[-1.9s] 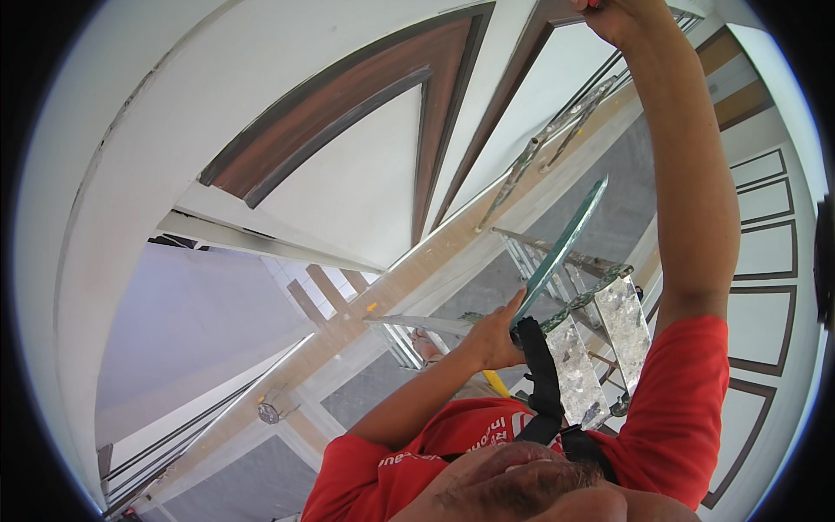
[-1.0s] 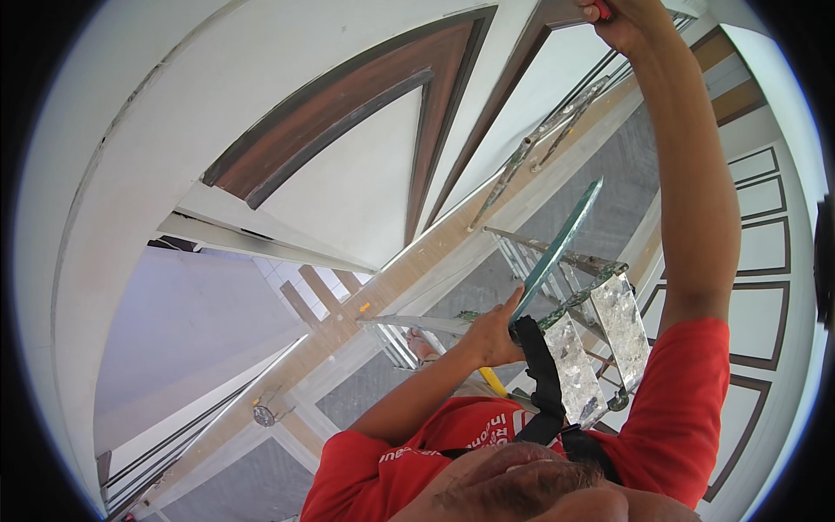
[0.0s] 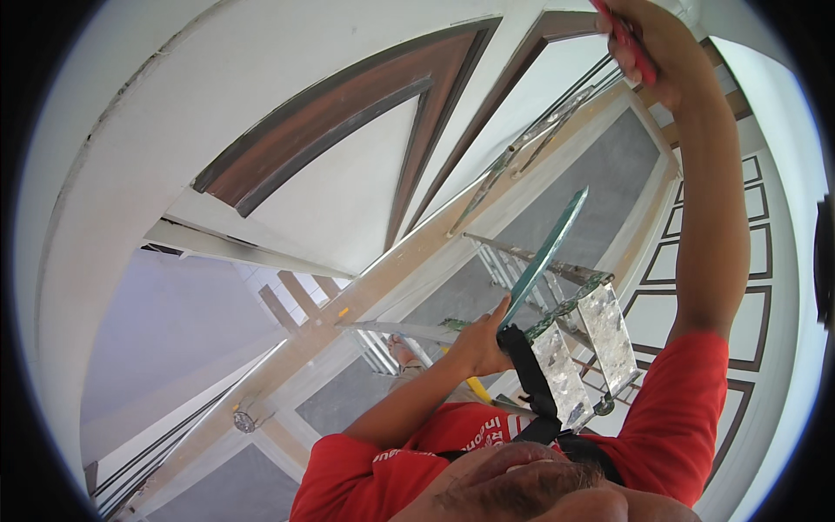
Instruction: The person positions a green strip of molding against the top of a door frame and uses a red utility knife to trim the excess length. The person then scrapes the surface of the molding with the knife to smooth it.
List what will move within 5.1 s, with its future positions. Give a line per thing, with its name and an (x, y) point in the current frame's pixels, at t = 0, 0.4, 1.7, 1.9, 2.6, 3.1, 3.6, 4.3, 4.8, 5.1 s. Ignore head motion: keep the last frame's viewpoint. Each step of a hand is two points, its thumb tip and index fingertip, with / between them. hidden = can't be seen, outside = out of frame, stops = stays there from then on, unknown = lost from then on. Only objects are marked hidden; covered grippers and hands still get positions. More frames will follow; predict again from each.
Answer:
red utility knife: (624, 35) outside outside outside outside outside hidden hidden hidden outside
right hand: (614, 13)/(600, 15) outside outside outside outside outside outside outside outside outside

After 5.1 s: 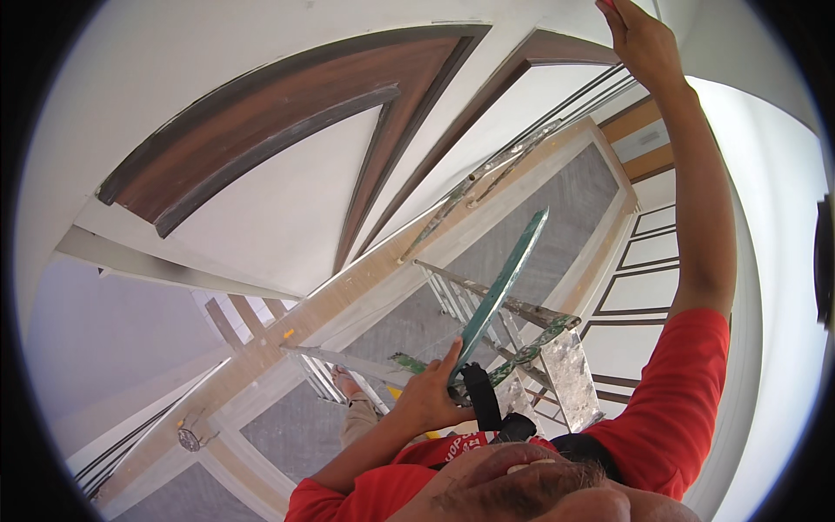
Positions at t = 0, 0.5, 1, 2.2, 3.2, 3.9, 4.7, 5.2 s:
red utility knife: (607, 5) hidden hidden (630, 25) outside outside hidden hidden
left hand: (479, 411)/(453, 336) (477, 411)/(452, 336) (477, 410)/(452, 336) (482, 408)/(458, 335) (488, 403)/(461, 330) (486, 402)/(461, 332) (482, 400)/(468, 328) (488, 403)/(468, 327)
right hand: (602, 1)/(607, 2) outside outside (628, 30)/(629, 22) outside outside unknown

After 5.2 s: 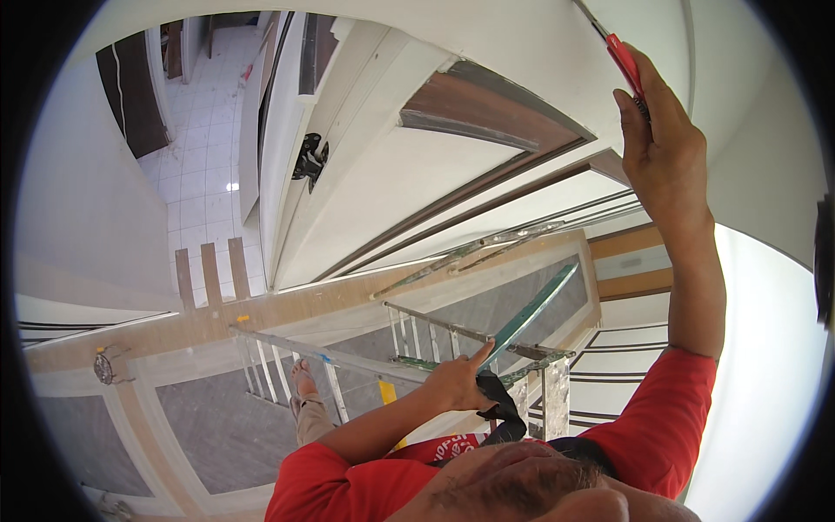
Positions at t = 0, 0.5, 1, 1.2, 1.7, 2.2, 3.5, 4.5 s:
red utility knife: (622, 60) (628, 76) (616, 49) (623, 71) (617, 53) (616, 53) (598, 25) (613, 41)
right hand: (620, 95)/(624, 47) (624, 106)/(632, 65) (614, 86)/(617, 37) (623, 102)/(628, 58) (615, 91)/(618, 41) (617, 89)/(623, 43) (599, 64)/(599, 12) (614, 76)/(615, 24)

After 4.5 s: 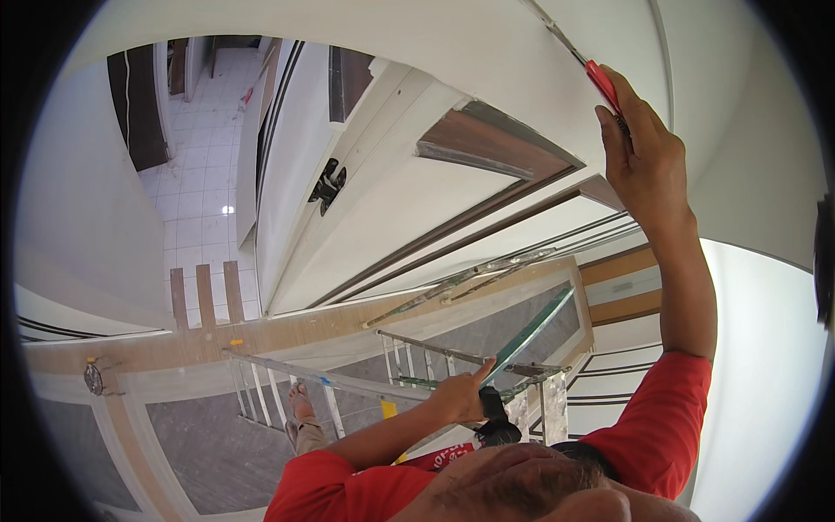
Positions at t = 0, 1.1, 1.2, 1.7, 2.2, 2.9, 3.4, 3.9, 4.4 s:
red utility knife: (600, 82) (608, 94) (601, 87) (618, 119) (614, 113) (614, 109) (612, 100) (612, 111) (626, 127)
right hand: (600, 112)/(602, 68) (605, 120)/(609, 80) (601, 117)/(604, 76) (615, 134)/(619, 98) (613, 135)/(618, 96) (614, 131)/(617, 94) (613, 128)/(616, 88) (613, 134)/(619, 95) (626, 148)/(632, 112)

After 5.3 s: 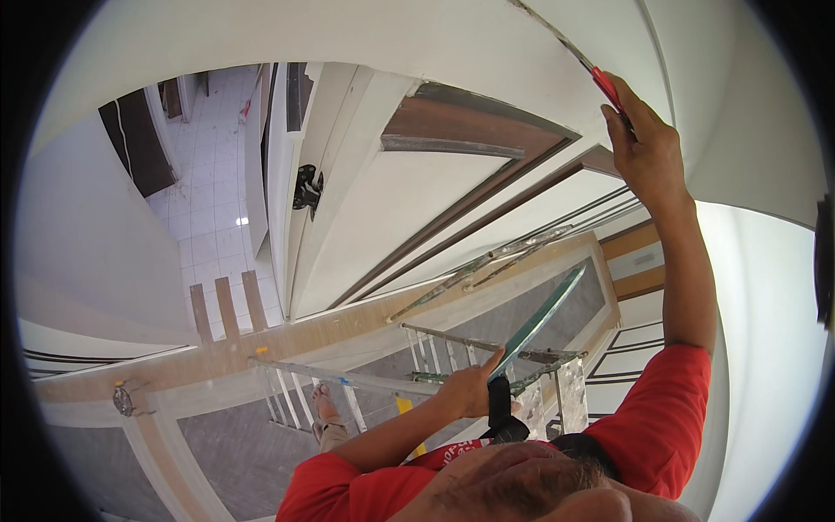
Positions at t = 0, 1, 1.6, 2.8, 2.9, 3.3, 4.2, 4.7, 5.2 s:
green molding strip: (539, 318) (539, 318) (540, 319) (549, 344) stops
red utility knife: (605, 87) (617, 99) (627, 97) (592, 63) (600, 72) (606, 80) (628, 110) (632, 116) (634, 151)
left hand: (515, 410)/(500, 347) (514, 410)/(498, 348) (514, 410)/(498, 346) (492, 406)/(507, 353) stops
right hand: (608, 109)/(607, 72) (616, 118)/(617, 83) (627, 121)/(628, 86) (594, 92)/(593, 53) (602, 98)/(601, 61) (610, 106)/(609, 71) (626, 126)/(629, 97) (631, 132)/(634, 105) (633, 159)/(636, 136)

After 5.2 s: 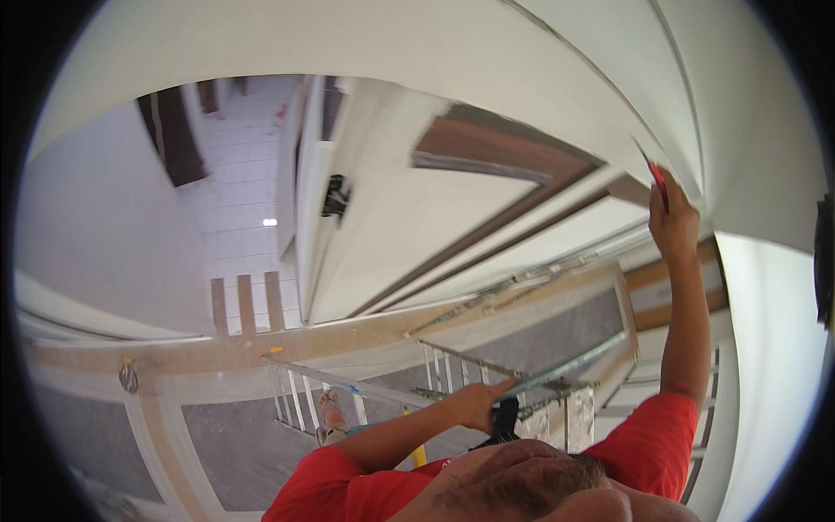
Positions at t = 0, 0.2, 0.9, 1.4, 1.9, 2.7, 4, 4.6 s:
red utility knife: (656, 176) (613, 167) outside outside outside (542, 6) (575, 42) (602, 74)
right hand: (655, 184)/(659, 161) (613, 188)/(617, 152) (520, 24)/outside (477, 4)/outside outside (560, 51)/outside (590, 86)/(577, 17) (614, 111)/(604, 51)

